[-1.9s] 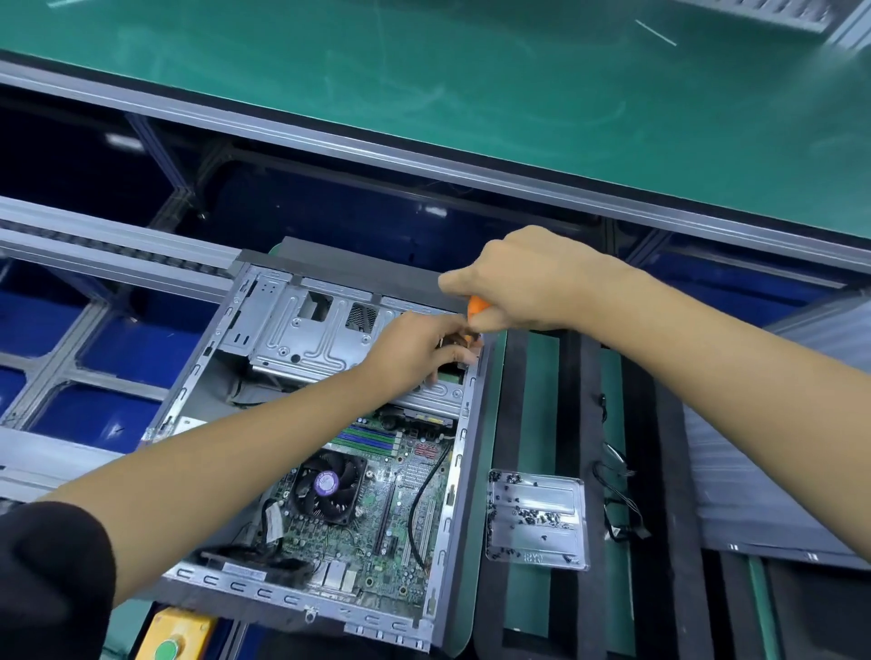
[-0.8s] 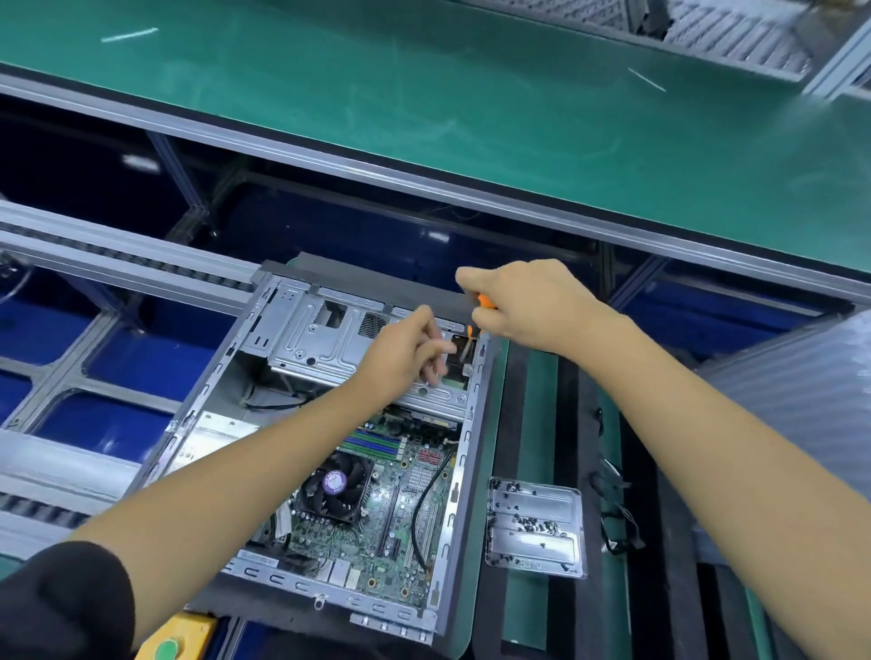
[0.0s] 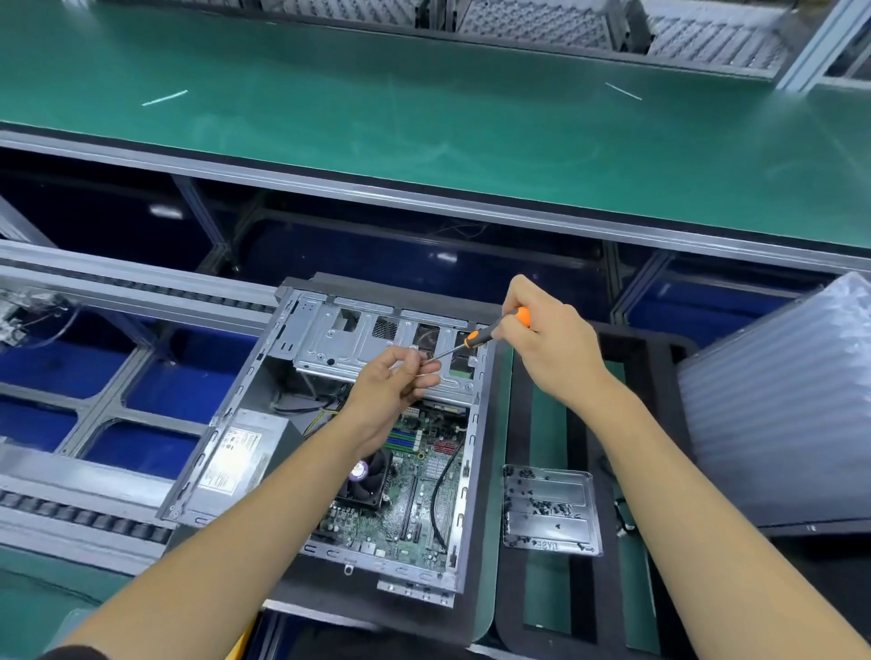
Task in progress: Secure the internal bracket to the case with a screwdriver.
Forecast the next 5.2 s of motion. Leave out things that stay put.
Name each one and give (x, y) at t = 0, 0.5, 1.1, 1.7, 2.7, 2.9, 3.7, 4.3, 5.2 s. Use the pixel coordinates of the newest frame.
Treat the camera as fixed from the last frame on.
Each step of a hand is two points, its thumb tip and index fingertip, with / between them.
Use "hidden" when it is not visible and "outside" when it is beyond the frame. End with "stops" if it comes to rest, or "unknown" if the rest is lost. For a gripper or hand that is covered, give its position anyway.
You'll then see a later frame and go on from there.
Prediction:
orange and black screwdriver: (479, 336) (483, 335) (486, 336) (492, 323) (479, 328) (479, 328) (479, 337) (488, 328) (486, 334)
left hand: (416, 354)/(424, 361) (418, 354)/(423, 352) (430, 362)/(431, 361) (483, 380)/(476, 373) (471, 382)/(465, 381) (472, 383)/(466, 380) (480, 363)/(466, 362) (490, 350)/(484, 340) (485, 365)/(493, 333)
right hand: (505, 322)/(513, 324) (513, 322)/(520, 326) (507, 322)/(517, 323) (487, 322)/(497, 318) (479, 318)/(487, 313) (478, 317)/(486, 312) (484, 329)/(471, 317) (484, 328)/(497, 317) (490, 330)/(477, 312)

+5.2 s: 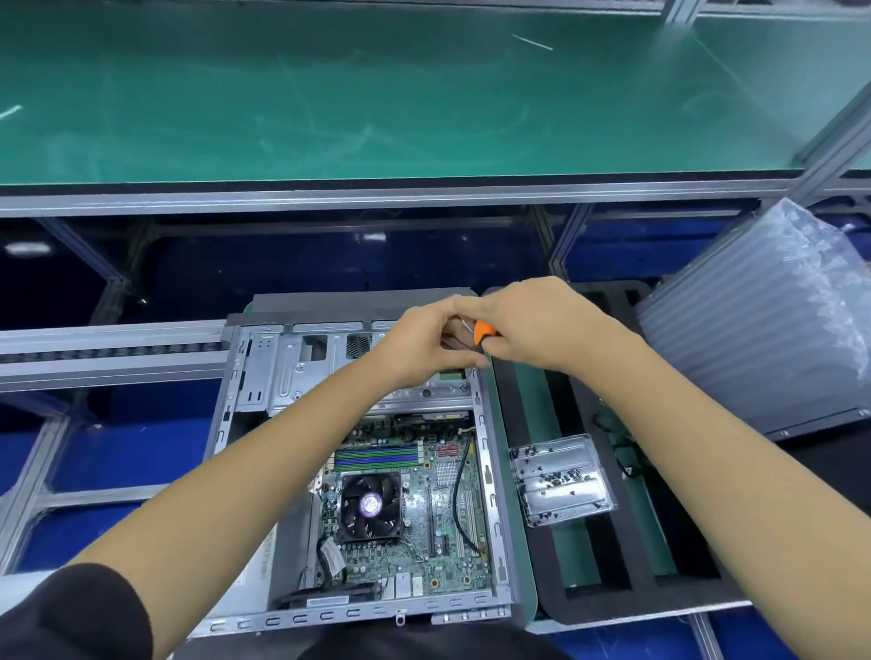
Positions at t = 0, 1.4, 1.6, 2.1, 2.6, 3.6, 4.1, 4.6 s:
orange and black screwdriver: (480, 336) (474, 338) (481, 332) (478, 337) (474, 336) (489, 365) (579, 433) (531, 488)
left hand: (486, 368)/(486, 333) (485, 356)/(470, 349) (494, 366)/(476, 342) (491, 369)/(476, 345) (492, 365)/(468, 354) (495, 385)/(492, 351) (545, 419)/(544, 389) (528, 434)/(537, 431)
right hand: (484, 332)/(468, 316) (474, 339)/(476, 321) (483, 330)/(480, 323) (482, 333)/(468, 321) (478, 329)/(467, 323) (495, 351)/(505, 343) (610, 453)/(607, 455) (527, 505)/(533, 504)

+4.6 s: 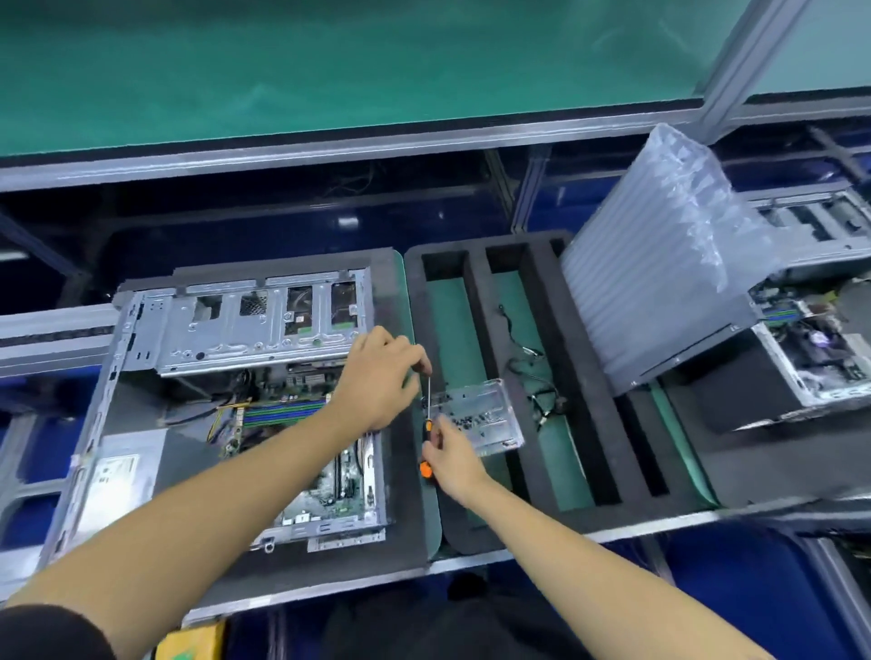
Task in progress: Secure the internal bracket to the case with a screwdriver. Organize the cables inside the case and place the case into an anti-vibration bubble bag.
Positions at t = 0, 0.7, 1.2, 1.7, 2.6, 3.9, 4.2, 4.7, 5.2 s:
orange and black screwdriver: (429, 430) (398, 439) (396, 460) (396, 460) hidden hidden hidden hidden hidden
yellow and black power cable bundle: (229, 412) (229, 412) (229, 412) (220, 416) (242, 402) (248, 388) (249, 386) (246, 399) (238, 401)
left hand: (415, 376)/(425, 373) (411, 370)/(419, 376) (401, 359)/(403, 350) (194, 425)/(196, 422) (239, 431)/(218, 416) (211, 399)/(210, 398) (246, 406)/(224, 404) (231, 415)/(229, 408) (257, 385)/(235, 412)
right hand: (429, 447)/(433, 445) (404, 467)/(407, 445) (403, 406)/(407, 402) (307, 346)/(309, 321) (299, 282)/(310, 287) (295, 285)/(300, 288) (277, 289)/(281, 287) (262, 296)/(260, 295) (259, 297)/(258, 297)

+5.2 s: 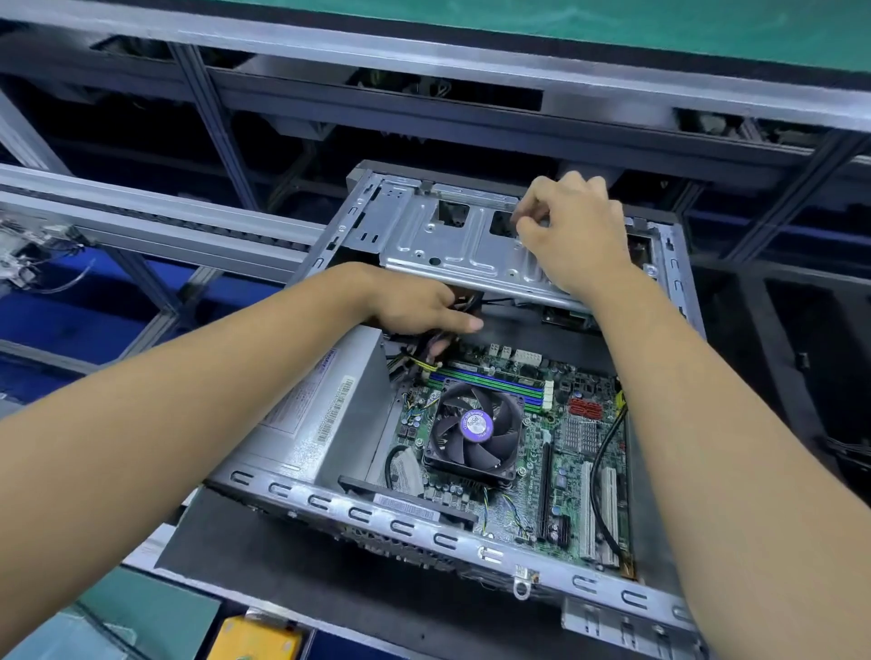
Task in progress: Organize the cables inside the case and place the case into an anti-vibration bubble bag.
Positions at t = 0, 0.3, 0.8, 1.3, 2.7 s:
yellow and black power cable bundle: (433, 343) (418, 336) (442, 323) (449, 328) (451, 343)
left hand: (481, 326)/(437, 351) (440, 322)/(422, 330) (417, 342)/(438, 324) (476, 352)/(451, 346) (437, 343)/(451, 344)
right hand: (525, 214)/(518, 216) (526, 214)/(517, 218) (525, 214)/(518, 217) (521, 221)/(509, 222) (513, 234)/(488, 237)

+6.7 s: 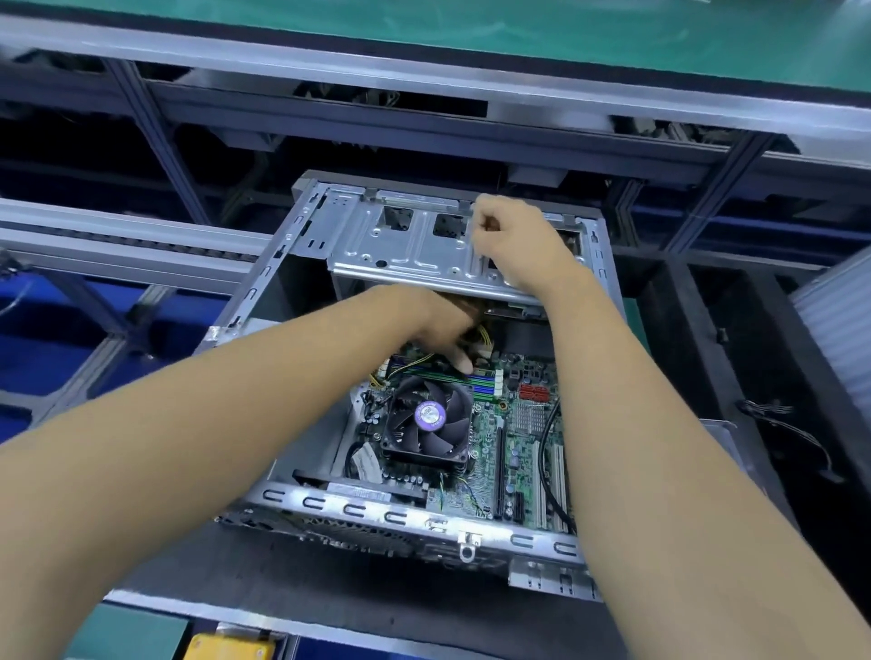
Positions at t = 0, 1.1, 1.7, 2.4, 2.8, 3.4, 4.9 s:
left hand: (472, 364)/(462, 337) (437, 330)/(436, 318) (432, 321)/(438, 314) (457, 323)/(452, 305) (433, 322)/(442, 315) (457, 331)/(456, 311) (435, 325)/(446, 319)
right hand: (481, 238)/(482, 244) (444, 301)/(444, 282) (455, 302)/(444, 282) (453, 303)/(442, 282) (456, 305)/(441, 284) (455, 301)/(441, 283) (448, 296)/(438, 281)

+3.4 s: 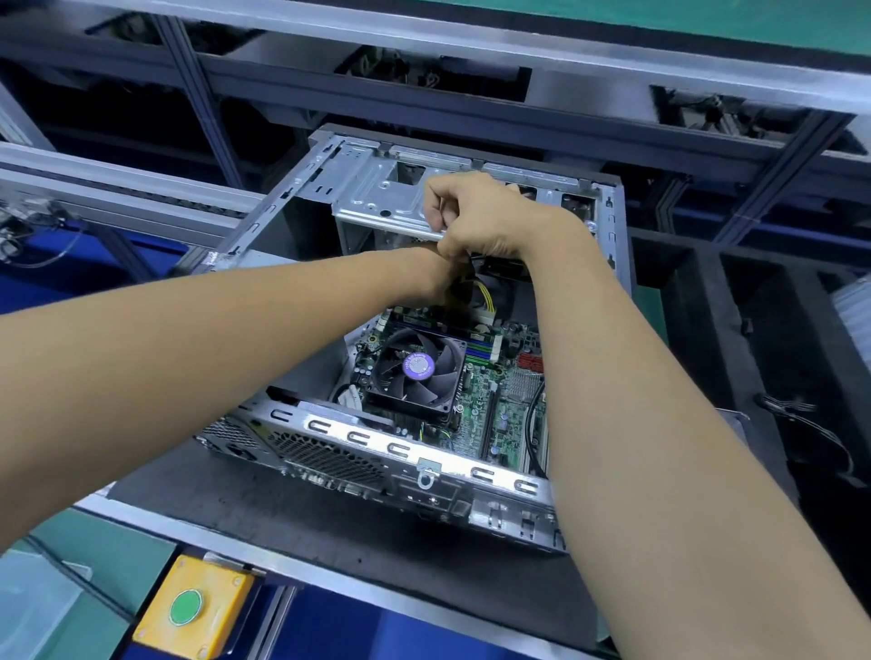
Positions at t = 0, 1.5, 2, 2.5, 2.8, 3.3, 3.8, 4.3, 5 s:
yellow and black power cable bundle: (472, 295) (474, 299) (466, 291) (468, 301) (462, 305) (440, 300) (418, 295) stops
black cable with white connectors: (803, 426) (803, 426) (803, 426) (803, 426) (803, 426) (803, 426) (803, 426) (803, 426) outside
left hand: (461, 296)/(463, 277) (439, 289)/(452, 285) (424, 293)/(424, 297) (451, 284)/(442, 299) (447, 278)/(436, 291) (454, 331)/(448, 286) (683, 276)/(677, 288) (818, 385)/(805, 389) outside
right hand: (456, 256)/(442, 235) (450, 251)/(439, 233) (447, 254)/(439, 229) (452, 252)/(443, 229) (453, 250)/(442, 226) (469, 261)/(467, 233) (765, 373)/(764, 371) (866, 449)/outside outside

